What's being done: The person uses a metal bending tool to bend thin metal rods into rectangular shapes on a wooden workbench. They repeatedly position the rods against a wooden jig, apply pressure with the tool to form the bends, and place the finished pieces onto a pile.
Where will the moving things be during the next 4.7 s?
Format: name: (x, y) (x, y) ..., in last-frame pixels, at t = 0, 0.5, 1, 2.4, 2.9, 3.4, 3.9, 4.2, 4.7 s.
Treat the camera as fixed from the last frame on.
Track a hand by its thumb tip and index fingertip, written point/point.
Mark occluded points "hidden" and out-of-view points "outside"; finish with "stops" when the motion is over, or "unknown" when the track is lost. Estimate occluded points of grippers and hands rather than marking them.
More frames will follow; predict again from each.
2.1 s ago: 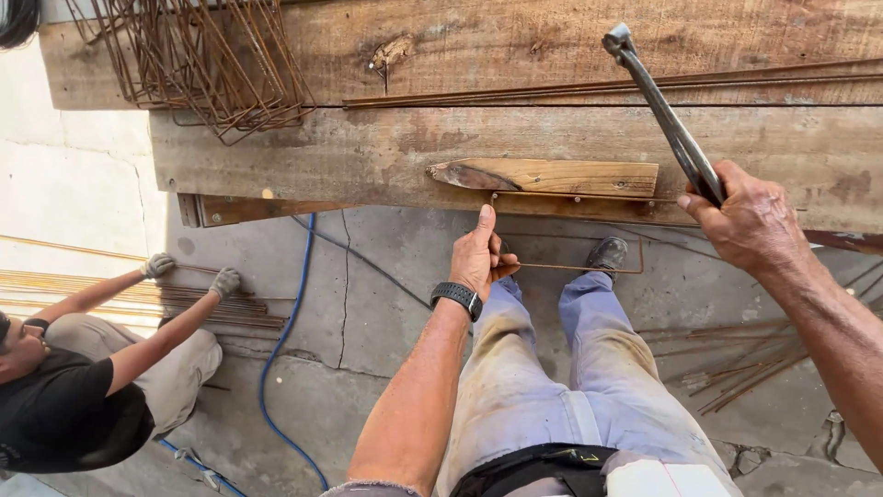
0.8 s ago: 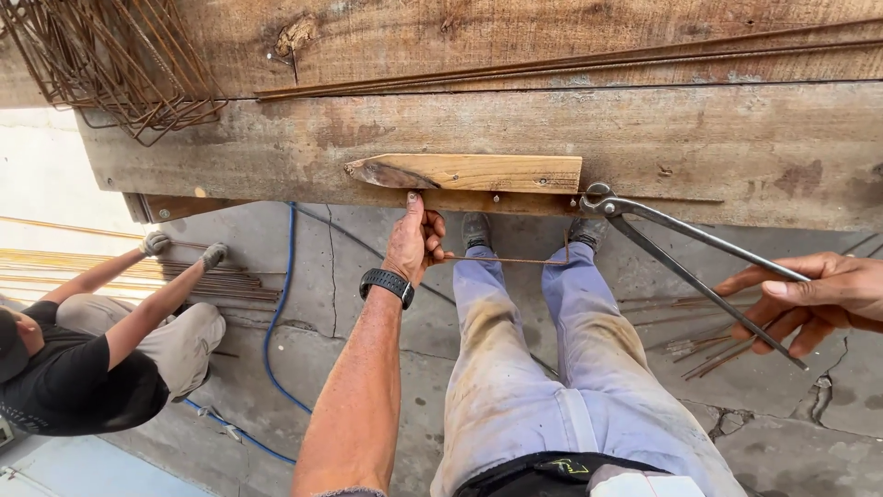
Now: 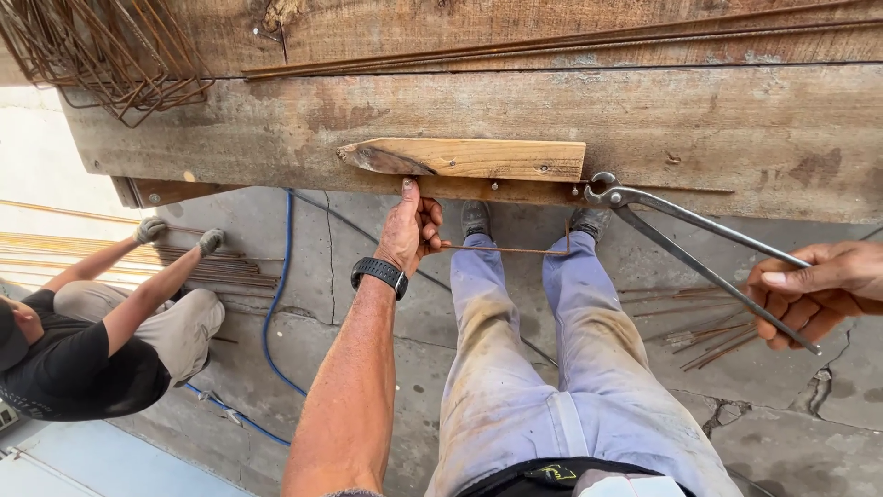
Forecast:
metal pincers: (698, 250) (654, 281) (572, 293) (564, 289) (575, 292) (569, 291) (644, 269) (638, 222) (650, 212)
thin rod bent into a rectangle: (502, 218) (507, 215) (506, 220) (501, 217) (501, 219) (501, 216) (500, 220) (498, 224) (479, 279)
left hand: (407, 179)/(440, 218) (414, 179)/(445, 218) (413, 180)/(445, 221) (414, 181)/(443, 221) (415, 180)/(443, 221) (413, 178)/(444, 218) (411, 184)/(435, 220) (419, 193)/(430, 218) (395, 260)/(415, 241)
right hand: (764, 280)/(748, 305) (664, 375)/(674, 364) (521, 364)/(524, 360) (530, 339)/(519, 350) (552, 342)/(543, 355) (545, 344)/(526, 342) (593, 317)/(595, 331) (573, 270)/(584, 278) (586, 313)/(599, 305)

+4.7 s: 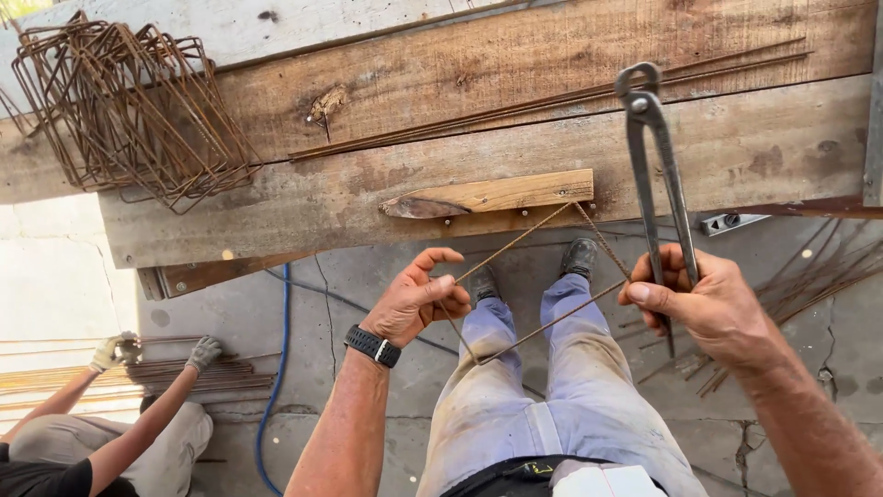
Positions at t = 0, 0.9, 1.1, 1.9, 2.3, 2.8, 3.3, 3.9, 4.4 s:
metal pincers: (660, 196) (567, 136) (571, 132) (584, 127) (582, 127) (587, 121) (706, 260) (696, 253) (684, 257)
thin rod bent into a rectangle: (530, 282) (558, 270) (560, 275) (563, 271) (563, 271) (559, 266) stops
left hand: (453, 279)/(463, 264) (516, 231)/(529, 251) (519, 230)/(531, 254) (520, 225)/(530, 253) (519, 221)/(529, 248) (517, 218)/(536, 241) stops
right hand: (630, 289)/(637, 281) (611, 201)/(620, 194) (615, 202)/(623, 193) (609, 196)/(624, 185) (611, 199)/(628, 181) (610, 196)/(642, 184) (747, 280)/(712, 277) (735, 256)/(715, 281) (720, 309)/(740, 297)

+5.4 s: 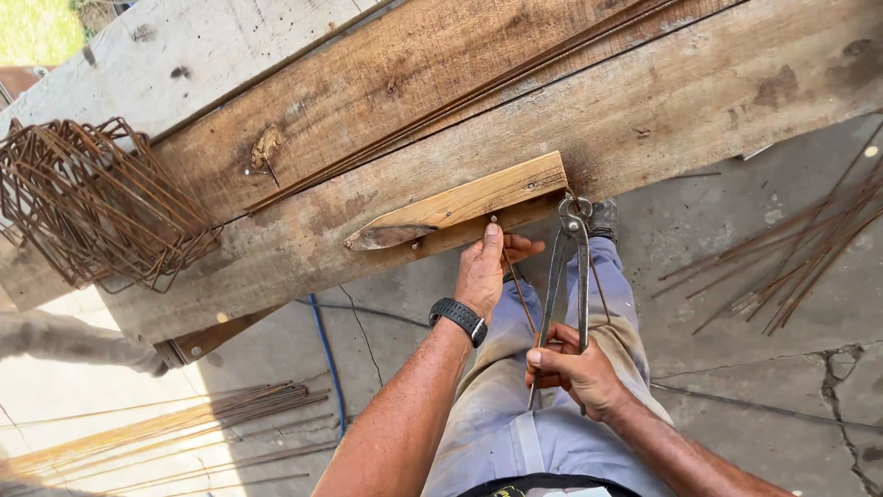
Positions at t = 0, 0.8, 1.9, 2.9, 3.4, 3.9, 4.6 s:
metal pincers: (567, 287) (543, 279) (681, 273) hidden hidden (683, 103) (717, 184)
thin rod bent into a rectangle: (552, 269) (555, 269) (541, 272) (328, 266) (31, 224) hidden hidden
left hand: (495, 222)/(528, 244) (498, 224)/(528, 244) (519, 333)/(526, 330) (339, 333)/(341, 310) (81, 263)/(71, 262) (332, 178)/(320, 166) (336, 173)/(327, 177)
right hand: (529, 356)/(538, 351) (487, 337)/(496, 331) (709, 324)/(696, 324) unknown

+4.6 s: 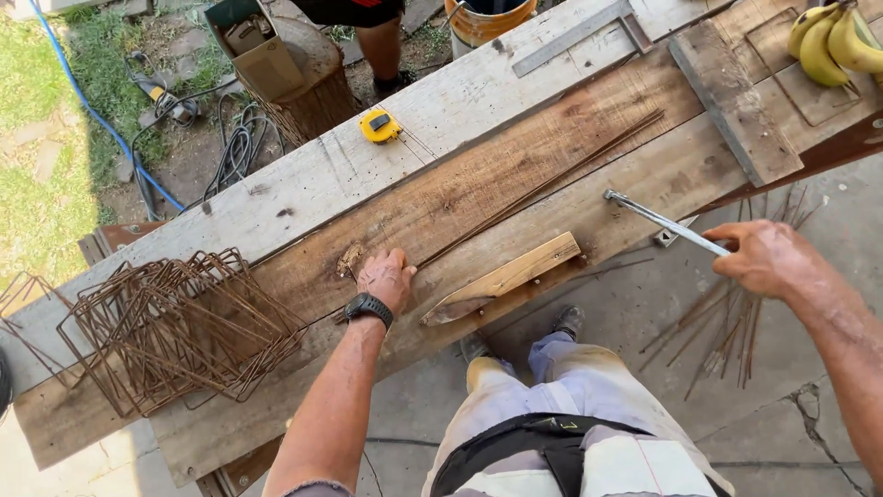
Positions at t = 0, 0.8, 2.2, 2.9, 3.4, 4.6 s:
metal pincers: (676, 226) (685, 260) (637, 303) (691, 278) (680, 256) (613, 331)
long thin rusty rod: hidden (412, 340) (439, 340) (454, 323) (451, 328) (438, 338)
left hand: (410, 267)/(402, 271) (385, 353)/(377, 362) (428, 343)/(410, 337) (426, 336)/(414, 345) (423, 339)/(412, 348) (423, 341)/(411, 352)
right hand: (722, 261)/(706, 237) (685, 310)/(679, 319) (648, 327)/(653, 353) (728, 288)/(699, 292) (712, 245)/(691, 264) (615, 392)/(615, 391)

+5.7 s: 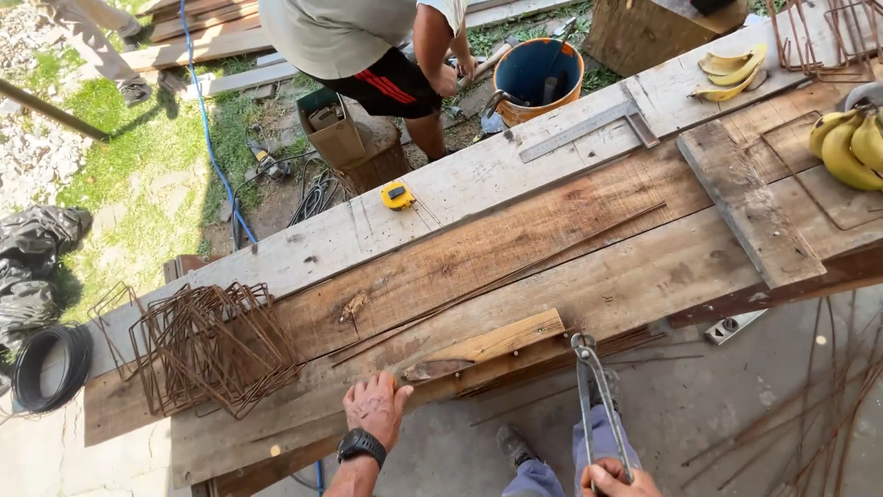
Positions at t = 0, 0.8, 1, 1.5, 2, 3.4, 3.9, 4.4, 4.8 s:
metal pincers: (599, 414) (580, 330) (642, 328) (641, 285) (646, 264) hidden hidden (673, 329) (690, 353)
long thin rusty rod: (407, 387) (439, 292) (505, 355) (566, 352) (587, 335) hidden hidden (689, 307) (627, 312)
left hand: (408, 387)/(394, 395) (551, 378)/(563, 372) (452, 389)/(480, 379) (429, 393)/(461, 403) (460, 386)/(473, 395) unknown
right hand: (602, 462)/(590, 477) (585, 396)/(584, 387) (657, 402)/(659, 396) (688, 337)/(694, 331) (685, 299)/(697, 295) unknown

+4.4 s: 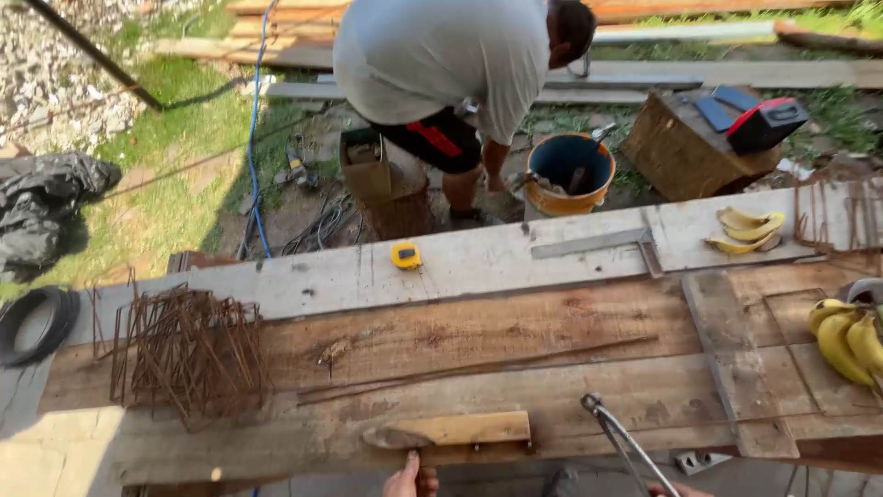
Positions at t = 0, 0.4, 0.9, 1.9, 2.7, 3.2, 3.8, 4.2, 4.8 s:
metal pincers: (629, 446) (636, 483) (615, 467) (601, 493) outside outside outside outside outside
long thin rusty rod: (648, 429) (588, 419) (577, 422) (558, 439) (537, 449) stops
right hand: (668, 421)/(656, 405) (659, 496)/(645, 493) (637, 469)/(625, 482) outside outside outside outside outside outside

